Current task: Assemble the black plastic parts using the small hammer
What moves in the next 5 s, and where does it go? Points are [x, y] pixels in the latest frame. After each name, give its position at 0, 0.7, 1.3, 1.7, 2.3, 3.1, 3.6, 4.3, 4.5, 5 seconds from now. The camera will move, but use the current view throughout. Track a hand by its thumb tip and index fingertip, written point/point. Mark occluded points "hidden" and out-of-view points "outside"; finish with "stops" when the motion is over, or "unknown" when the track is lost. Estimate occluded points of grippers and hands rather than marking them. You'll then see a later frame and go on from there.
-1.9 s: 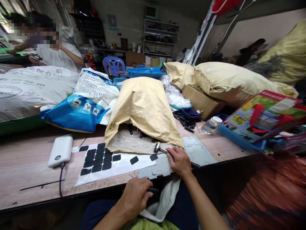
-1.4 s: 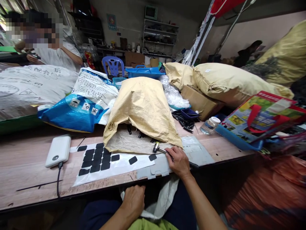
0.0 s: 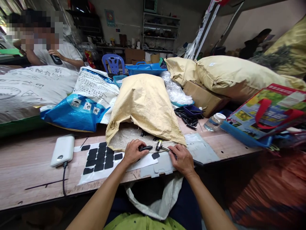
small hammer with black handle: [168, 150] [168, 150] [168, 150] [168, 149] [152, 155] [166, 150] [166, 150] [174, 155] stops
black plastic part: [145, 148] [145, 148] [145, 148] [145, 148] [143, 147] [144, 145] [142, 142] [150, 150] [150, 154] [150, 168]
left hand: [147, 150]/[146, 147] [147, 150]/[146, 147] [147, 150]/[146, 147] [147, 150]/[146, 147] [147, 150]/[146, 149] [144, 146]/[146, 145] [142, 142]/[144, 142] [146, 148]/[149, 150] [148, 152]/[150, 155] [155, 174]/[154, 169]
right hand: [171, 151]/[168, 148] [171, 151]/[168, 148] [170, 152]/[169, 149] [170, 150]/[169, 149] [156, 156]/[151, 149] [169, 151]/[165, 146] [169, 152]/[165, 147] [150, 154]/[153, 152] [151, 159]/[154, 157] [150, 174]/[154, 171]

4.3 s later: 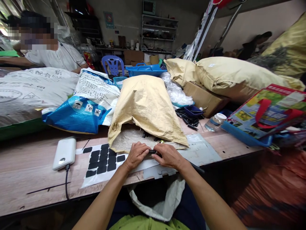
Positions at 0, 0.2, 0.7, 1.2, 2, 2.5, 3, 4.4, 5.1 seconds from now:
black plastic part: [152, 151] [153, 156] [154, 170] [159, 176] [157, 181] [158, 183] [155, 179] [152, 181] [141, 146]
left hand: [149, 150]/[151, 152] [151, 154]/[153, 157] [158, 175]/[157, 170] [159, 177]/[157, 183] [161, 189]/[162, 187] [160, 186]/[160, 188] [153, 182]/[158, 180] [152, 186]/[156, 177] [141, 149]/[141, 145]
right hand: [153, 156]/[155, 154] [153, 160]/[156, 158] [154, 176]/[157, 173] [156, 182]/[162, 182] [156, 188]/[165, 189] [157, 187]/[165, 191] [157, 184]/[164, 189] [156, 184]/[162, 189] [168, 150]/[169, 148]

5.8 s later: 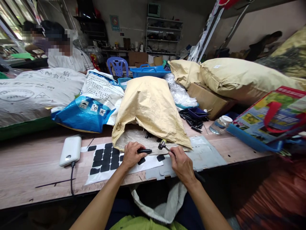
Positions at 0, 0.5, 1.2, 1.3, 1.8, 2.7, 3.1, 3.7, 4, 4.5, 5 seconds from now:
small hammer with black handle: [171, 153] [152, 159] [168, 151] [171, 151] stops
left hand: [146, 153]/[145, 149] [147, 153]/[145, 152] [146, 154]/[146, 150] [146, 154]/[146, 150] [145, 155]/[145, 151] [148, 197]/[150, 195] [157, 207]/[159, 203] [147, 134]/[146, 136] [147, 135]/[145, 136] [149, 149]/[149, 146] [149, 150]/[149, 146]
right hand: [171, 151]/[169, 151] [153, 157]/[148, 149] [168, 150]/[165, 147] [170, 151]/[167, 148] [171, 150]/[170, 149] stops

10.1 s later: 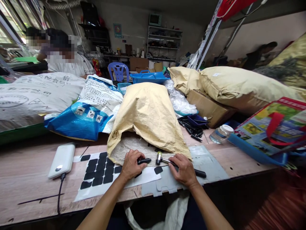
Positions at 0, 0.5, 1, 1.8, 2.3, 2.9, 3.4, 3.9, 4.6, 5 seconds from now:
small hammer with black handle: [172, 164] [172, 163] [172, 163] [172, 162] [172, 163] [168, 166] [151, 169] [159, 168] [179, 161] [180, 162]
black plastic part: [144, 161] [144, 161] [144, 161] [144, 161] [145, 161] [144, 162] [142, 162] [145, 161] [144, 159] [158, 212]
left hand: [145, 164]/[145, 160] [145, 164]/[144, 160] [145, 163]/[144, 160] [145, 163]/[144, 161] [146, 164]/[145, 160] [146, 164]/[145, 161] [146, 164]/[145, 162] [145, 164]/[145, 162] [146, 161]/[144, 162] [157, 215]/[156, 214]
right hand: [171, 163]/[169, 161] [171, 163]/[169, 161] [171, 162]/[169, 161] [170, 164]/[169, 161] [170, 164]/[169, 162] [169, 166]/[167, 165] [154, 171]/[149, 161] [161, 171]/[157, 160] [177, 161]/[174, 158] [177, 161]/[175, 158]

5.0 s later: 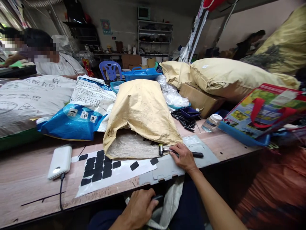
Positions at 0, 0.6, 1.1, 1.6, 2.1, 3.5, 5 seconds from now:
black plastic part: hidden hidden [140, 140] [141, 155] [140, 151] [147, 160] [145, 161]
left hand: [154, 200]/[154, 199] [143, 140]/[144, 142] [143, 142]/[140, 143] [144, 157]/[143, 153] [140, 153]/[143, 152] [143, 156]/[144, 162] [145, 162]/[147, 161]
right hand: [171, 151]/[169, 149] [172, 151]/[170, 149] [172, 152]/[170, 149] [172, 152]/[170, 149] [172, 152]/[169, 149] [147, 163]/[148, 160] [146, 163]/[147, 164]

